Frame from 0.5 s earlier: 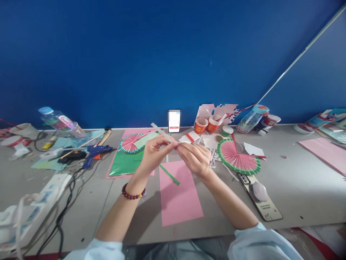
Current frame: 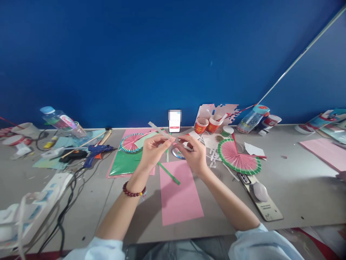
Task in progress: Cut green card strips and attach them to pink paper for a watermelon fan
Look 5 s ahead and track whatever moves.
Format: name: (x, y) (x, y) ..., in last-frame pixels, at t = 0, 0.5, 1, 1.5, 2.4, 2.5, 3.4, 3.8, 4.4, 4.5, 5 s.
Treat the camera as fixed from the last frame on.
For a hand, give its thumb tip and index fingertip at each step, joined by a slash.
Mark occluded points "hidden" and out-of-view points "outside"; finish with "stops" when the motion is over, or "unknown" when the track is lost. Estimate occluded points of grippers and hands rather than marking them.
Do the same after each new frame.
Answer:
light green paper strip: (162, 131) (166, 146) (164, 157) stops
roll of double-sided tape: (180, 152) (182, 171) (180, 171) hidden hidden hidden hidden hidden hidden hidden hidden
left hand: (174, 140)/(174, 141) (176, 152)/(176, 155) (171, 159)/(171, 161) (170, 159)/(171, 160) (166, 158)/(168, 159) (165, 157)/(167, 159) (174, 163)/(176, 164) (174, 162)/(175, 163) (172, 161)/(173, 164) stops
right hand: (177, 144)/(177, 139) (180, 158)/(178, 157) (180, 167)/(179, 166) (182, 167)/(178, 169) (181, 167)/(178, 167) stops

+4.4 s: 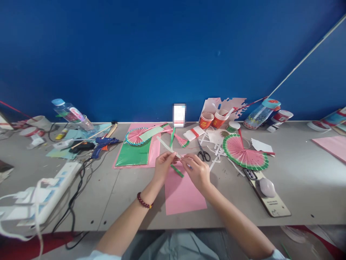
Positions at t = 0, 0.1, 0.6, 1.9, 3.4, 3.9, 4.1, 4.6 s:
left hand: (176, 153)/(177, 157) (176, 152)/(177, 157) (175, 152)/(176, 156) (180, 157)/(177, 152) (181, 158)/(180, 155) stops
right hand: (185, 160)/(181, 160) (185, 160)/(181, 159) (185, 160)/(180, 159) (185, 159)/(183, 158) (193, 179)/(192, 171) (182, 167)/(184, 158) (183, 167)/(183, 157) (187, 166)/(183, 158)

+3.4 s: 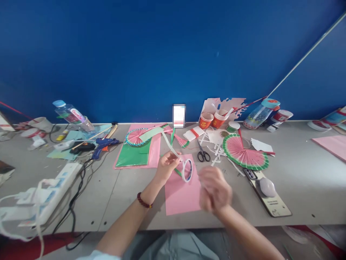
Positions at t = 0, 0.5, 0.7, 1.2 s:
roll of double-sided tape: (188, 170) (186, 170) (187, 170) (187, 163)
right hand: (193, 180)/(192, 171) (183, 167)/(184, 158) (183, 168)/(183, 157) (187, 167)/(183, 158)

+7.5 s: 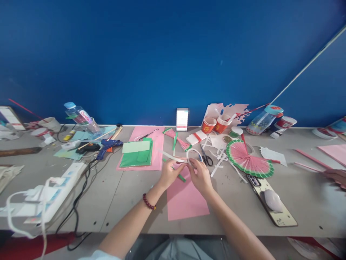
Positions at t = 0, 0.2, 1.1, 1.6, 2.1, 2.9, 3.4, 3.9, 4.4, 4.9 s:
light green paper strip: (174, 157) (175, 151) (181, 149) (181, 151) (182, 152) (185, 153) stops
roll of double-sided tape: (194, 157) (189, 160) (186, 172) (184, 174) (183, 175) (182, 177) (180, 178) (182, 179) stops
black-handled scissors: (206, 158) (206, 158) (206, 158) (205, 159) (212, 158) (208, 176) (207, 175) (205, 174) (204, 174) (202, 173)
right hand: (189, 165)/(187, 161) (188, 167)/(185, 162) (186, 163)/(182, 168) (206, 161)/(209, 164) (213, 160)/(214, 161) (213, 181)/(209, 182) (212, 181)/(208, 181) (209, 179)/(207, 180) (209, 178)/(205, 179) (208, 176)/(204, 177)

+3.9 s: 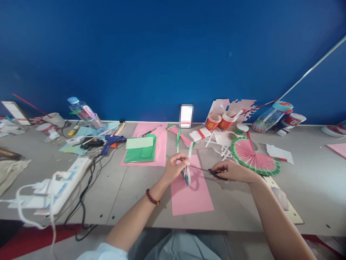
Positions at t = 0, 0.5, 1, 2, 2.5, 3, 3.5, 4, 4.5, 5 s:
light green paper strip: (190, 152) (190, 151) (191, 151) (190, 150) (191, 150) (191, 150) (191, 150) (190, 150) (185, 149) (181, 148)
left hand: (188, 160)/(188, 163) (190, 159)/(189, 163) (190, 160)/(189, 163) (189, 159)/(189, 162) (190, 159)/(188, 163) (189, 159)/(189, 163) (190, 160)/(189, 163) (188, 158)/(188, 161) (184, 155)/(184, 157) (181, 153)/(180, 156)
right hand: (214, 176)/(212, 177) (214, 175)/(210, 175) (213, 173)/(209, 174) (214, 172)/(214, 178) (213, 173)/(214, 178) (212, 173)/(213, 178) (213, 172)/(215, 178) (213, 173)/(212, 177) (210, 174)/(205, 175) (218, 171)/(215, 170)

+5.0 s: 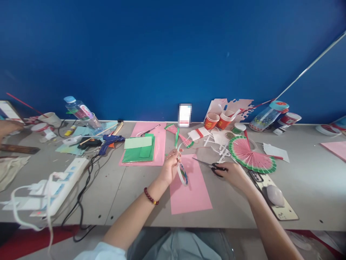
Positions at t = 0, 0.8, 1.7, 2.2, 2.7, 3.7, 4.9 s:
light green paper strip: (180, 147) (183, 144) (173, 145) (193, 157) (193, 156) (194, 155) (201, 159)
roll of double-sided tape: (183, 175) (181, 174) (208, 150) (214, 148) stops
black-handled scissors: (212, 166) (213, 167) (224, 172) stops
left hand: (179, 152)/(179, 156) (182, 155)/(180, 159) (169, 149)/(168, 152) (177, 157)/(174, 162) (185, 158)/(187, 172) (188, 158)/(188, 168) (200, 174)/(199, 174)
right hand: (216, 170)/(214, 169) (209, 177)/(205, 171) (211, 158)/(207, 156) (200, 159)/(197, 148) (191, 156)/(190, 159) (205, 147)/(205, 150) (201, 152)/(196, 152)

